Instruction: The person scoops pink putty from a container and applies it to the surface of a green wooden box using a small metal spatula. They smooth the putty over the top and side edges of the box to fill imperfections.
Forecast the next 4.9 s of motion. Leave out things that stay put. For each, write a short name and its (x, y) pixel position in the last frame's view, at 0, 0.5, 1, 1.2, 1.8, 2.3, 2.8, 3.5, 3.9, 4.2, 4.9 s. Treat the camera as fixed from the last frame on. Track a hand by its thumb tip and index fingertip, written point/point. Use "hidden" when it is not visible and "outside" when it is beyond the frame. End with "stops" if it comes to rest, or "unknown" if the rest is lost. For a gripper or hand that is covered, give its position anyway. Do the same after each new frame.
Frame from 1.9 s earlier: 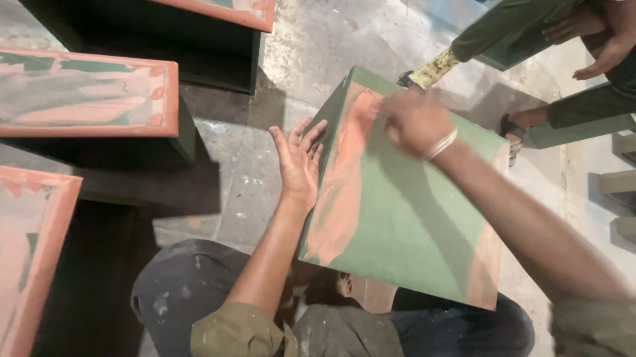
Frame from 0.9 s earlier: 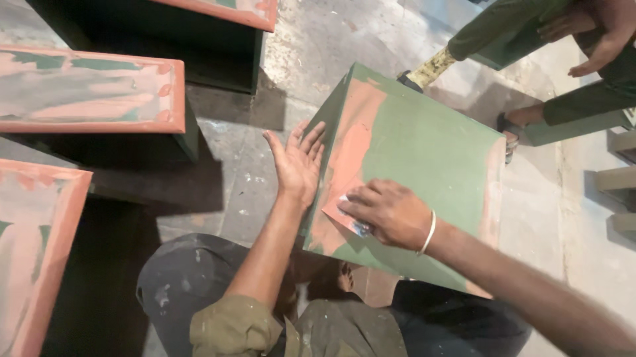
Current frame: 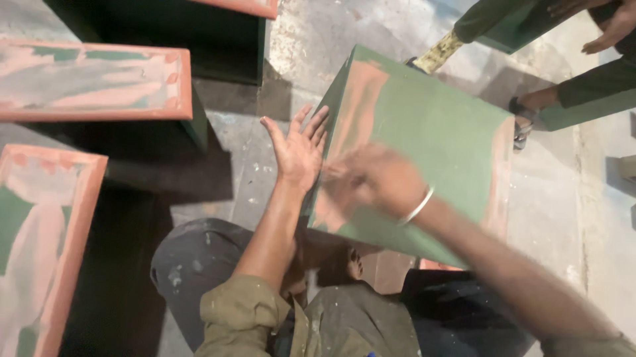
small putty-covered metal spatula: (340, 175) (341, 213) (324, 209) (347, 204) (376, 154) (363, 200) (367, 91) (367, 66) (376, 69) (365, 82) (363, 170)
left hand: (262, 120)/(311, 105) (265, 117)/(317, 103) (264, 115)/(317, 102) (269, 112)/(319, 102) (272, 114)/(319, 105) (267, 113)/(313, 99) (274, 108)/(315, 92) (275, 111)/(314, 95) (276, 112)/(313, 97) (272, 114)/(312, 100) (268, 111)/(307, 99)
right hand: (354, 190)/(338, 176) (363, 223)/(352, 206) (339, 224)/(333, 211) (366, 223)/(346, 198) (388, 171)/(379, 154) (382, 210)/(369, 197) (384, 100)/(371, 90) (369, 67)/(376, 69) (381, 77)/(388, 75) (369, 99)/(362, 87) (392, 180)/(371, 166)

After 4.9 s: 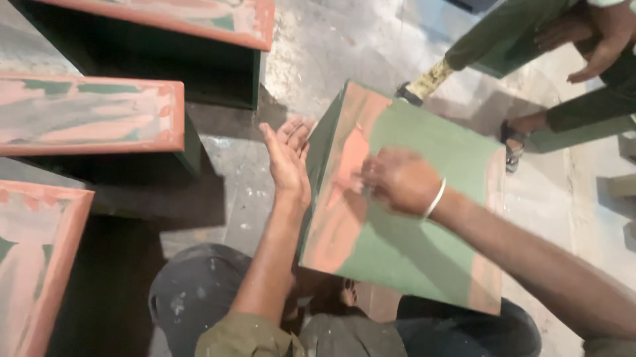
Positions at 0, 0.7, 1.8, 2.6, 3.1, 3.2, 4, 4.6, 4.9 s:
small putty-covered metal spatula: (354, 182) (315, 191) (360, 121) (358, 150) (345, 202) (362, 142) (385, 185) (334, 256) (399, 208)
left hand: (259, 126)/(299, 113) (241, 123)/(285, 108) (255, 123)/(293, 116) (253, 114)/(292, 110) (257, 114)/(294, 111) (261, 116)/(297, 113) (257, 115)/(295, 112) (264, 118)/(301, 117) (278, 118)/(308, 118)
right hand: (381, 193)/(361, 179) (328, 198)/(308, 189) (365, 130)/(364, 120) (378, 159)/(357, 144) (369, 211)/(348, 195) (366, 147)/(366, 138) (399, 195)/(375, 176) (349, 265)/(332, 245) (412, 233)/(398, 202)

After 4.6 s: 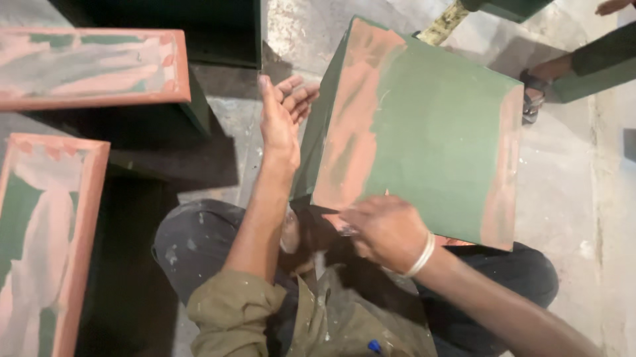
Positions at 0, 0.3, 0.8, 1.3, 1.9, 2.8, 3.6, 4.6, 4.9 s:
small putty-covered metal spatula: (341, 222) (407, 172) (432, 162) (402, 201) (440, 216) (389, 217) (463, 249) (436, 236) (441, 225)
left hand: (262, 82)/(301, 81) (276, 81)/(308, 81) (315, 80)/(338, 79) (350, 81)/(370, 88) (379, 119)/(389, 121) (399, 127)/(411, 130) (528, 214)/(530, 197) (519, 198)/(522, 184) (515, 192)/(517, 180)
right hand: (357, 231)/(339, 212) (422, 197)/(407, 166) (439, 171)/(427, 156) (414, 218)/(395, 196) (442, 235)/(443, 211) (396, 241)/(396, 234) (467, 255)/(463, 247) (438, 239)/(438, 238) (433, 232)/(436, 224)

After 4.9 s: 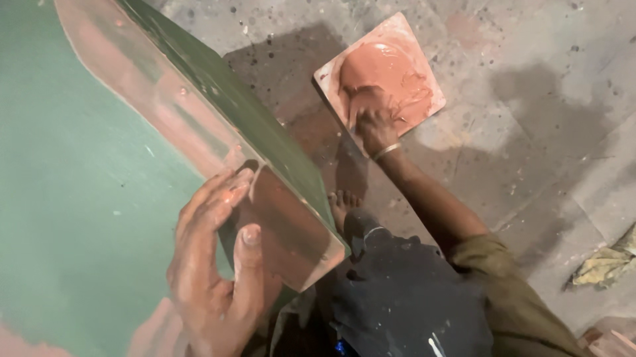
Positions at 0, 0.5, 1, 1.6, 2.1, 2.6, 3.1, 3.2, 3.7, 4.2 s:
small putty-covered metal spatula: (366, 107) (361, 100) (369, 120) (202, 53) (224, 236) (146, 202) (29, 105) (85, 161) (39, 49) outside
left hand: (248, 222)/(237, 192) (214, 231)/(197, 201) (132, 281)/(109, 257) (67, 299)/(32, 273) (49, 289)/(12, 263) outside outside outside outside outside
right hand: (364, 125)/(360, 112) (355, 111)/(365, 110) (370, 107)/(370, 105) (220, 69)/(200, 42) (255, 238)/(207, 234) (170, 213)/(159, 202) (80, 115)/(27, 104) (131, 164)/(90, 165) (57, 68)/(71, 62) outside

